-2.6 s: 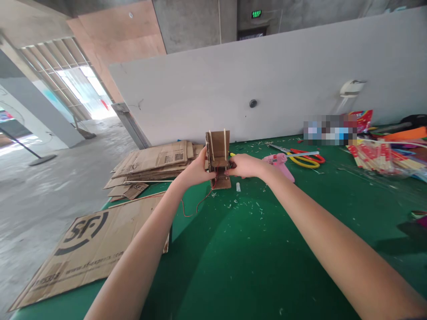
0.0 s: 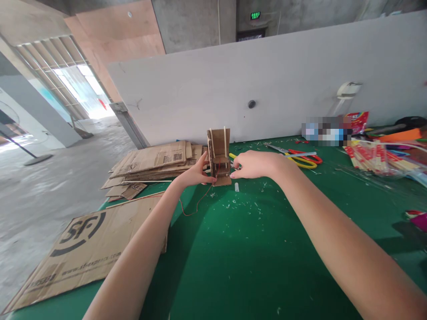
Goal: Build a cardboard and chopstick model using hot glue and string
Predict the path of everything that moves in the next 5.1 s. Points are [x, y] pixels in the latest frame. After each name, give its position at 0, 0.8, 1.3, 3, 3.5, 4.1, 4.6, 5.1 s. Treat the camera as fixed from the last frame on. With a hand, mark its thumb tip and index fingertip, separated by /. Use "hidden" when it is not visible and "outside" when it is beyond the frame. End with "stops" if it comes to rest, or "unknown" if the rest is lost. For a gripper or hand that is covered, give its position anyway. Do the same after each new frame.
large cardboard sheet with SF logo: [90, 246] [90, 246] [90, 246] [119, 278] [191, 252] [191, 258] [198, 246] [204, 251]
printed cardboard sheet: [150, 158] [152, 154] [149, 146] [157, 154] stops
left hand: [217, 182]/[211, 148] [170, 165]/[174, 159] [170, 152]/[175, 147] [153, 235]/[136, 239] [210, 193]/[194, 208] [214, 203]/[198, 215] [216, 197]/[205, 206] [216, 204]/[209, 210]

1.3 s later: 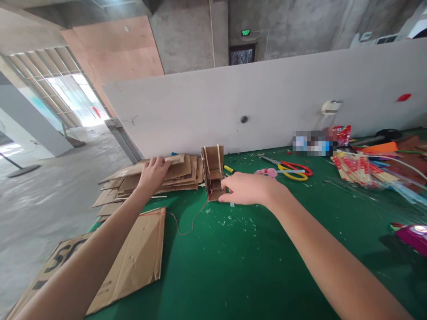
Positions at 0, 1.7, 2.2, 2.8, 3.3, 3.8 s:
large cardboard sheet with SF logo: [113, 262] outside [187, 295] [187, 299] [193, 281] [199, 284]
printed cardboard sheet: [145, 167] [152, 176] stops
left hand: [166, 170]/[171, 164] [149, 262]/[130, 268] [206, 216]/[190, 231] [210, 226]/[195, 237] [212, 219]/[201, 227] [212, 225]/[206, 230]

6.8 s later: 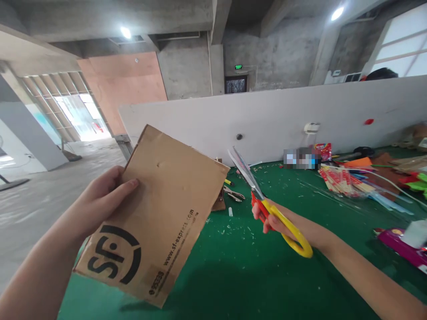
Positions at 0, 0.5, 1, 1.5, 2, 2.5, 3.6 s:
large cardboard sheet with SF logo: [157, 213] [165, 204] [175, 206] [178, 206] [177, 207] [178, 206] [180, 203]
red and yellow scissors: [267, 204] [271, 218] [270, 222] [270, 224] [269, 224] [266, 223] [266, 223]
left hand: [141, 178]/[138, 180] [151, 176]/[143, 179] [160, 179]/[155, 175] [161, 180]/[156, 172] [159, 182]/[142, 194] stops
right hand: [266, 219]/[257, 220] [268, 233]/[257, 222] [260, 234]/[255, 221] [259, 233]/[253, 216] [259, 235]/[256, 221] [255, 232]/[253, 217] [257, 234]/[266, 230]

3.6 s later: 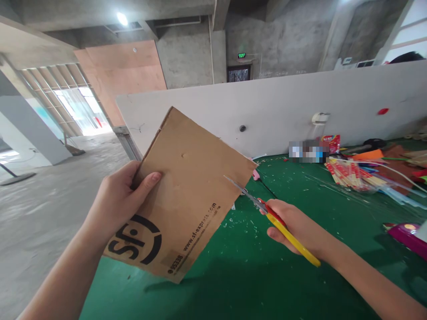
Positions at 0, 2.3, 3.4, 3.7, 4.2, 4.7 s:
large cardboard sheet with SF logo: [179, 196] [165, 271] stops
red and yellow scissors: [271, 216] [280, 202] [282, 205] [279, 205] [281, 200] [300, 195]
right hand: [261, 228]/[270, 223] [271, 205]/[264, 206] [271, 202]/[266, 209] [271, 203]/[263, 208] [275, 194]/[273, 208] [289, 197]/[311, 210]

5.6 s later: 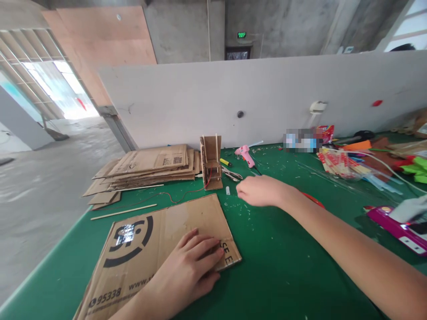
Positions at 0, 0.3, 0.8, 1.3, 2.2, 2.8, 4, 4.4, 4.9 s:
white pen: hidden hidden hidden hidden [255, 156] [270, 184] [238, 212] [235, 218] [235, 218]
small cardboard piece: [228, 253] [229, 252] [228, 250] [228, 251] [230, 251] [229, 251] [104, 178] [109, 196] [128, 201]
left hand: [213, 270]/[225, 253] [212, 269]/[225, 253] [214, 270]/[225, 251] [215, 271]/[226, 252] [217, 267]/[227, 251] [216, 267]/[226, 253] [108, 187]/[109, 181] [112, 199]/[107, 196] unknown
right hand: [241, 193]/[244, 199] [225, 168]/[222, 169] [219, 170]/[218, 172] [218, 174]/[218, 175] [264, 143]/[263, 152] [271, 145]/[270, 164] [233, 216]/[227, 214] [229, 225]/[224, 221] [229, 226]/[223, 222]

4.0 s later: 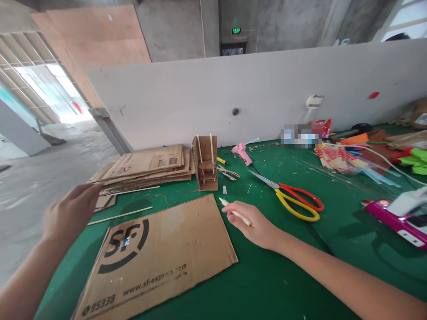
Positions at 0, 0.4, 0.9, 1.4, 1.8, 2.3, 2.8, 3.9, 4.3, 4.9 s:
white pen: [235, 212] [232, 219] [232, 219] [231, 218] [233, 213] [235, 214] [235, 215] [238, 204] [236, 212] [249, 253]
small cardboard piece: [97, 183] [105, 200] [123, 205] [146, 212] [170, 218] [225, 249] [227, 247] [223, 250] [225, 250] [214, 245]
left hand: [102, 193]/[103, 186] [107, 204]/[103, 201] unknown
right hand: [229, 217]/[223, 215] [225, 227]/[221, 222] [225, 228]/[220, 223] [224, 227]/[219, 222] [227, 219]/[221, 216] [230, 218]/[222, 216] [229, 219]/[223, 217] [221, 195]/[222, 202] [219, 202]/[222, 206] [221, 261]/[229, 261]

